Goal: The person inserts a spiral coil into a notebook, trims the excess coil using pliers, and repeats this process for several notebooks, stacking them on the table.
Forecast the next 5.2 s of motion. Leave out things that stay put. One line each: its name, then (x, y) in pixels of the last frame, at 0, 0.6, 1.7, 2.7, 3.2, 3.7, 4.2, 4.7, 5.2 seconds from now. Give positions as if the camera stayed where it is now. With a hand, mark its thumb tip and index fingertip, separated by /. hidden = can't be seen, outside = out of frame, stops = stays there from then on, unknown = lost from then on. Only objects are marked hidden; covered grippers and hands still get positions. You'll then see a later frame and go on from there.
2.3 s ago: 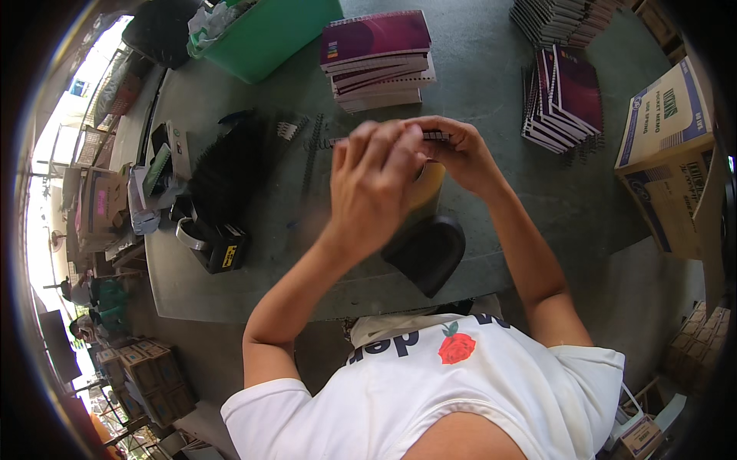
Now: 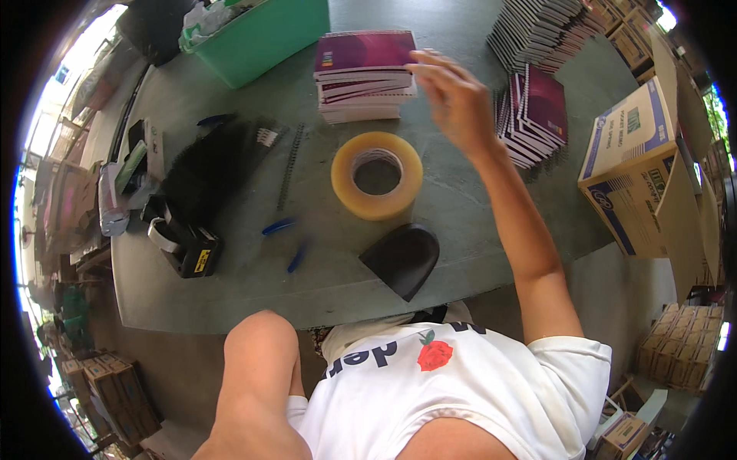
purple notebook: (365, 52) (357, 90) (380, 140) (379, 147) (379, 145) (383, 146) (387, 146) (381, 138) (377, 151)
black spiral coil: (290, 167) (290, 167) (290, 174) (279, 182) (286, 183) (287, 171) (288, 176) (289, 163) (273, 157)
right hand: (417, 79)/(412, 62) (387, 85)/(383, 56) (343, 142)/(342, 133) (355, 153)/(344, 144) (355, 151)/(341, 141) (356, 150)/(344, 140) (361, 151)/(350, 138) (349, 140)/(353, 127) (341, 152)/(343, 139)

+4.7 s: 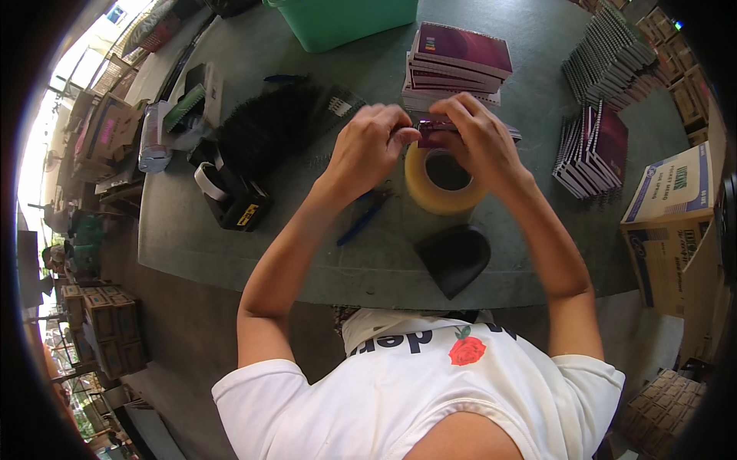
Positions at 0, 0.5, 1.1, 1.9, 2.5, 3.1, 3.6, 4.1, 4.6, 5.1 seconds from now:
purple notebook: (466, 136) (458, 146) (458, 150) (459, 146) (460, 147) (475, 146) (462, 141) (453, 147) (473, 151) (491, 158)
black curved rubber pad: (454, 259) (455, 267) (446, 261) (448, 266) (445, 269) (431, 163) (412, 132) (406, 126) (440, 131) (456, 157)
black spiral coil: (374, 136) (358, 126) (377, 134) (377, 134) (370, 135) (420, 119) (436, 120) (451, 135) hidden hidden
left hand: (418, 132)/(404, 124) (461, 265)/(476, 231) (403, 139)/(399, 129) (444, 261)/(449, 230) (438, 265)/(448, 233) (435, 180)/(456, 156) (416, 142)/(430, 111) (427, 140)/(437, 114) (441, 120)/(447, 93) (459, 148)/(475, 126)
right hand: (434, 129)/(441, 117) (424, 139)/(429, 127) (437, 144)/(431, 132) (430, 138)/(434, 121) (435, 138)/(444, 129) (491, 146)/(490, 128) (484, 144)/(480, 131) (475, 151)/(470, 136) (473, 159)/(467, 141) (473, 160)/(464, 143)

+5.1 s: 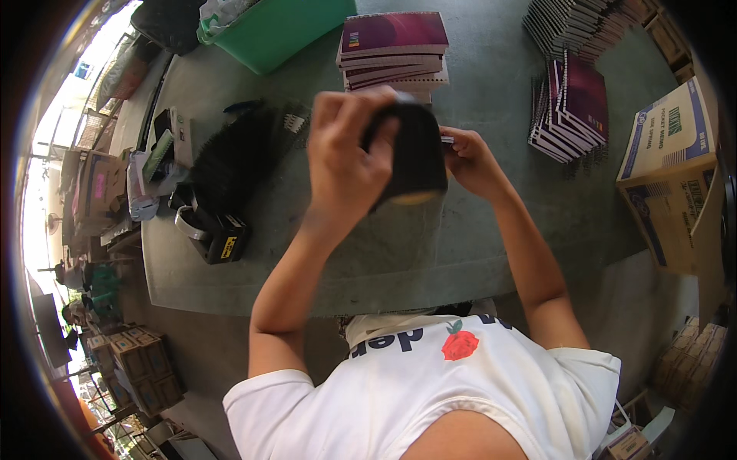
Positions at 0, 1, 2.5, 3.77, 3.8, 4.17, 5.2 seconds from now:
purple notebook: (447, 143) (385, 142) (385, 145) (585, 93) (584, 92) (590, 105) (580, 94)
purple notebook: (394, 32) (394, 32) (394, 32) (394, 32) (394, 32) (394, 32) (463, 64)
black curved rubber pad: (405, 152) (419, 236) stops
black spiral coil: hidden (380, 131) (378, 144) (566, 87) (564, 87) (569, 94) (560, 89)
left hand: (402, 144)/(411, 117) (445, 149)/(449, 140) (438, 144)/(443, 127) (559, 55)/(545, 67) (562, 54)/(547, 65) (568, 74)/(548, 68) (411, 112)/(425, 82)
right hand: (428, 150)/(414, 134) (441, 146)/(438, 140) (437, 148)/(433, 139) (605, 84)/(592, 81) (599, 80)/(587, 76) (606, 98)/(594, 89) (484, 65)/(482, 43)

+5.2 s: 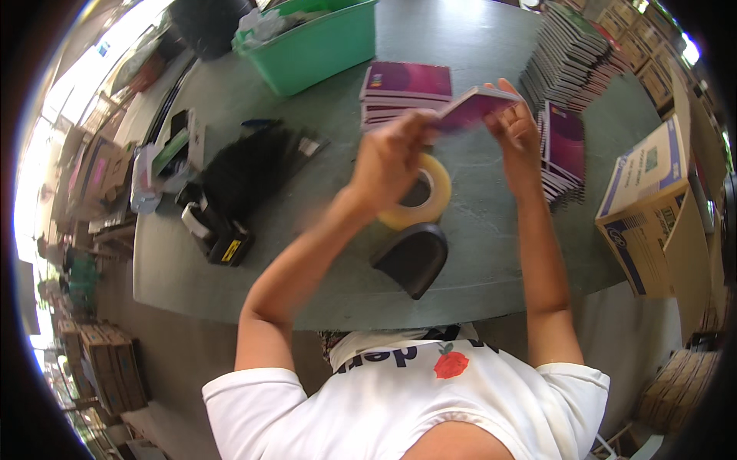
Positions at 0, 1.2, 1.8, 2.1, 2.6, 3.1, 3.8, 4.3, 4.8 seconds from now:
purple notebook: (466, 110) (414, 162) (415, 162) (415, 159) (413, 158) (413, 166) (414, 178) (416, 166) (423, 166)
black curved rubber pad: (415, 259) (415, 259) (415, 259) (415, 259) (420, 262) (335, 155) (381, 141) (407, 197) (412, 180)
black spiral coil: hidden (314, 172) (319, 167) (320, 161) (327, 152) (368, 152) (381, 150) (391, 149) (408, 143)
left hand: (419, 147)/(434, 122) (353, 168)/(352, 161) (351, 162)/(350, 155) (351, 163)/(346, 150) (414, 255)/(415, 224) (350, 164)/(358, 141) (364, 129)/(375, 102) (392, 162)/(404, 142) (400, 155)/(411, 133)
right hand: (484, 112)/(484, 93) (376, 158)/(374, 154) (384, 163)/(368, 150) (386, 162)/(369, 147) (373, 153)/(369, 141) (434, 163)/(428, 151) (429, 181)/(423, 167) (433, 173)/(428, 159) (433, 174)/(427, 160)

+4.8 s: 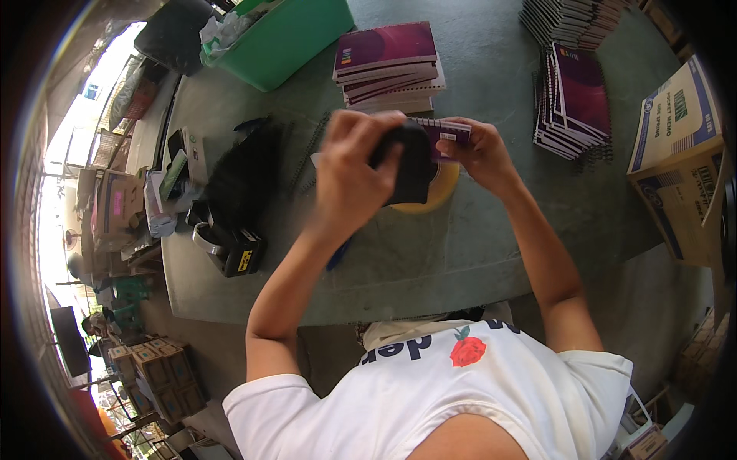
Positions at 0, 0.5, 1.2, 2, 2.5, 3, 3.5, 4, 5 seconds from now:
purple notebook: (426, 137) (407, 145) (410, 144) (404, 145) (404, 139) (415, 146) (591, 85) stops
purple notebook: (385, 47) (385, 47) (385, 47) (385, 47) (385, 47) (385, 47) (385, 47) (383, 45) (402, 102)
black curved rubber pad: (403, 164) (433, 221) (427, 243) stops
black spiral coil: (397, 120) (395, 138) (399, 138) (394, 136) (394, 131) (400, 139) (570, 80) stops
left hand: (388, 137)/(393, 111) (431, 197)/(439, 178) (451, 144)/(455, 132) (453, 150)/(467, 137) (453, 142)/(460, 128) (432, 140)/(438, 129) (377, 137)/(377, 124) (365, 175)/(370, 164) (370, 123)/(370, 102)
right hand: (435, 147)/(427, 132) (433, 153)/(421, 137) (444, 146)/(438, 141) (446, 148)/(441, 135) (447, 146)/(441, 135) (465, 152)/(455, 139) (594, 105)/(590, 89) (382, 63)/(372, 46) (451, 98)/(451, 68)

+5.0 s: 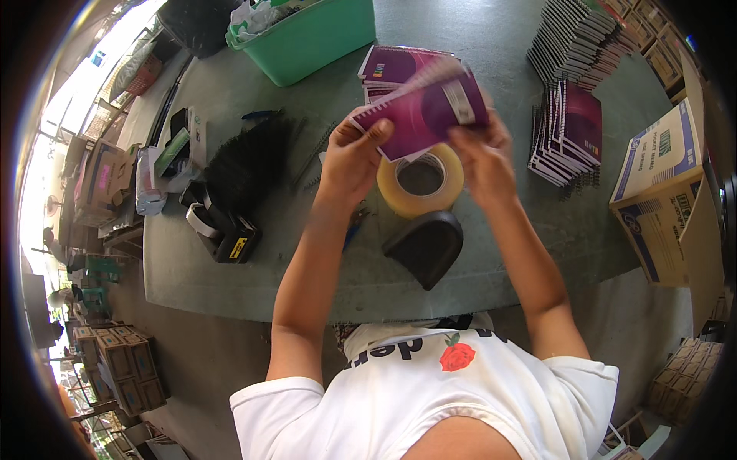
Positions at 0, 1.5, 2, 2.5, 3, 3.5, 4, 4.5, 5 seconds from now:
purple notebook: (423, 113) (423, 154) (420, 155) (418, 155) (416, 154) (418, 150) (441, 156) (457, 162) (430, 156)
black curved rubber pad: (426, 247) (426, 247) (426, 247) (426, 247) (395, 207) (405, 184) (422, 156) (436, 161) (445, 249)
black spiral coil: hidden (337, 182) (339, 173) (333, 164) (348, 153) (373, 137) (383, 141) (393, 146) (402, 150)
left hand: (392, 126)/(393, 108) (371, 160)/(363, 157) (364, 152)/(364, 157) (393, 207)/(390, 185) (375, 180)/(383, 153) (383, 153)/(394, 127) (400, 136)/(411, 111) (422, 148)/(432, 125) (434, 176)/(434, 153)
right hand: (468, 115)/(470, 89) (378, 159)/(388, 151) (386, 159)/(378, 147) (378, 152)/(369, 137) (436, 150)/(431, 138) (438, 158)/(431, 145) (437, 161)/(429, 145) (438, 164)/(425, 151) (445, 156)/(436, 143)

